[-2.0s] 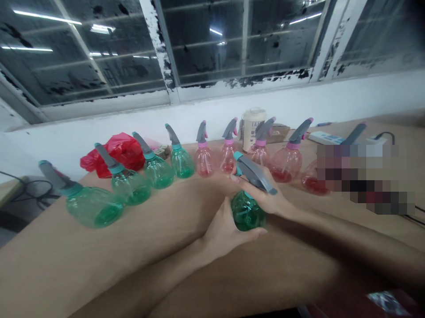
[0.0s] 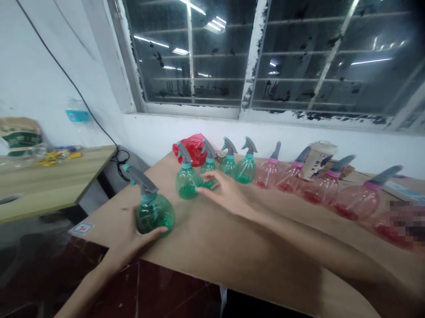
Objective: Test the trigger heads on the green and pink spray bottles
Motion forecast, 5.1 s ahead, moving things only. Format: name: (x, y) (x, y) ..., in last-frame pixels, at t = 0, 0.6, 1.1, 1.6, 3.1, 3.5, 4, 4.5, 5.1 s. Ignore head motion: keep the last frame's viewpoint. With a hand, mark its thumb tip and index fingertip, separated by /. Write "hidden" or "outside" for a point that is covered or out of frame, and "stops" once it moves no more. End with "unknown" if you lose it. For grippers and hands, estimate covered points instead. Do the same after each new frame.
green spray bottle with grey trigger head: (153, 208) (158, 191) stops
green spray bottle with grey trigger head: (187, 178) (185, 180) (201, 197) (278, 216) (305, 207) stops
left hand: (166, 222)/(152, 205) (169, 202)/(156, 187) unknown
right hand: (198, 191)/(201, 178) (176, 160)/(185, 154) (195, 175)/(200, 168) (287, 193)/(286, 185) (307, 181)/(303, 180) (309, 181)/(306, 183) (311, 184)/(304, 176) stops

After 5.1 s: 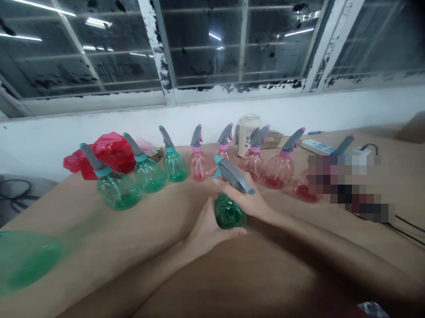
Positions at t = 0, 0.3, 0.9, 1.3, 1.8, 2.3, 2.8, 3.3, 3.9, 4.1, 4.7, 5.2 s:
left hand: (245, 232)/(230, 192) (246, 231)/(229, 188) (248, 238)/(232, 193) stops
right hand: (217, 184)/(214, 176) (216, 184)/(213, 175) (216, 184)/(223, 185) (220, 185)/(219, 180) (220, 185)/(219, 180) (219, 185)/(220, 179) (218, 185)/(220, 180) (220, 184)/(220, 180) (220, 186)/(223, 182) (220, 186)/(223, 184) (220, 185)/(225, 187) (221, 186)/(219, 180)

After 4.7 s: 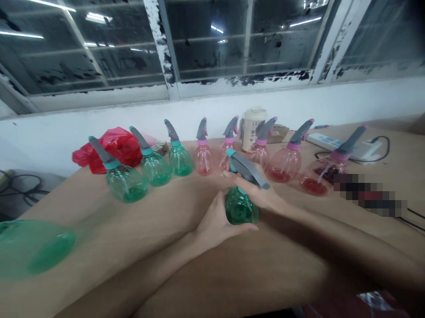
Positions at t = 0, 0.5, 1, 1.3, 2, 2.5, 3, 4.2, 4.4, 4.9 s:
green spray bottle with grey trigger head: (241, 199) (241, 199) (241, 198) (241, 198) (239, 199) (206, 217) (129, 239) (85, 212) (81, 212) (79, 208)
left hand: (256, 230)/(239, 187) (256, 229)/(239, 187) (256, 229)/(239, 186) (256, 230)/(239, 188) (254, 230)/(236, 187) (218, 252)/(203, 207) (107, 285)/(97, 242) (82, 307)/(85, 285) (80, 308)/(84, 285) (76, 309)/(84, 285)
right hand: (227, 175)/(232, 178) (228, 176)/(225, 171) (228, 176)/(227, 173) (227, 176)/(228, 173) (223, 176)/(224, 172) (208, 235)/(209, 200) (101, 277)/(134, 222) (58, 231)/(94, 194) (51, 236)/(95, 198) (106, 181)/(129, 178)

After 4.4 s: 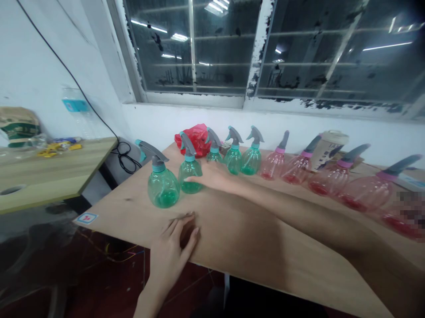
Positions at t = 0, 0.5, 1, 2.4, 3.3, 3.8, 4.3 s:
green spray bottle with grey trigger head: (214, 157) (214, 157) (213, 162) (277, 192) (305, 198) (297, 192) (297, 193)
right hand: (185, 178)/(200, 164) (222, 153)/(229, 157) (212, 139)/(222, 148) (304, 172)/(308, 177) (313, 175)/(301, 164) (306, 168)/(298, 163) (305, 169)/(296, 164)

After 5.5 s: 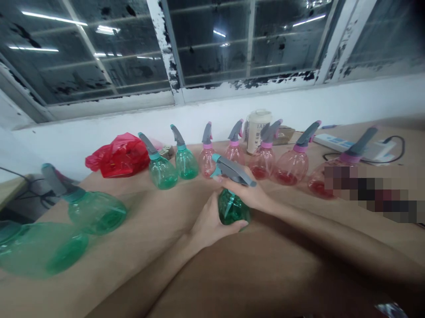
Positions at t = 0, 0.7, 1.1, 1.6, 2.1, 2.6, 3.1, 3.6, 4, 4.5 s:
right hand: (216, 179)/(213, 175) (220, 181)/(213, 177) (215, 180)/(218, 181) (218, 182)/(214, 174) (218, 181)/(212, 173) (219, 184)/(215, 181) (217, 181)/(221, 183) (219, 184)/(216, 182) (220, 182)/(217, 180) (220, 183)/(213, 177)

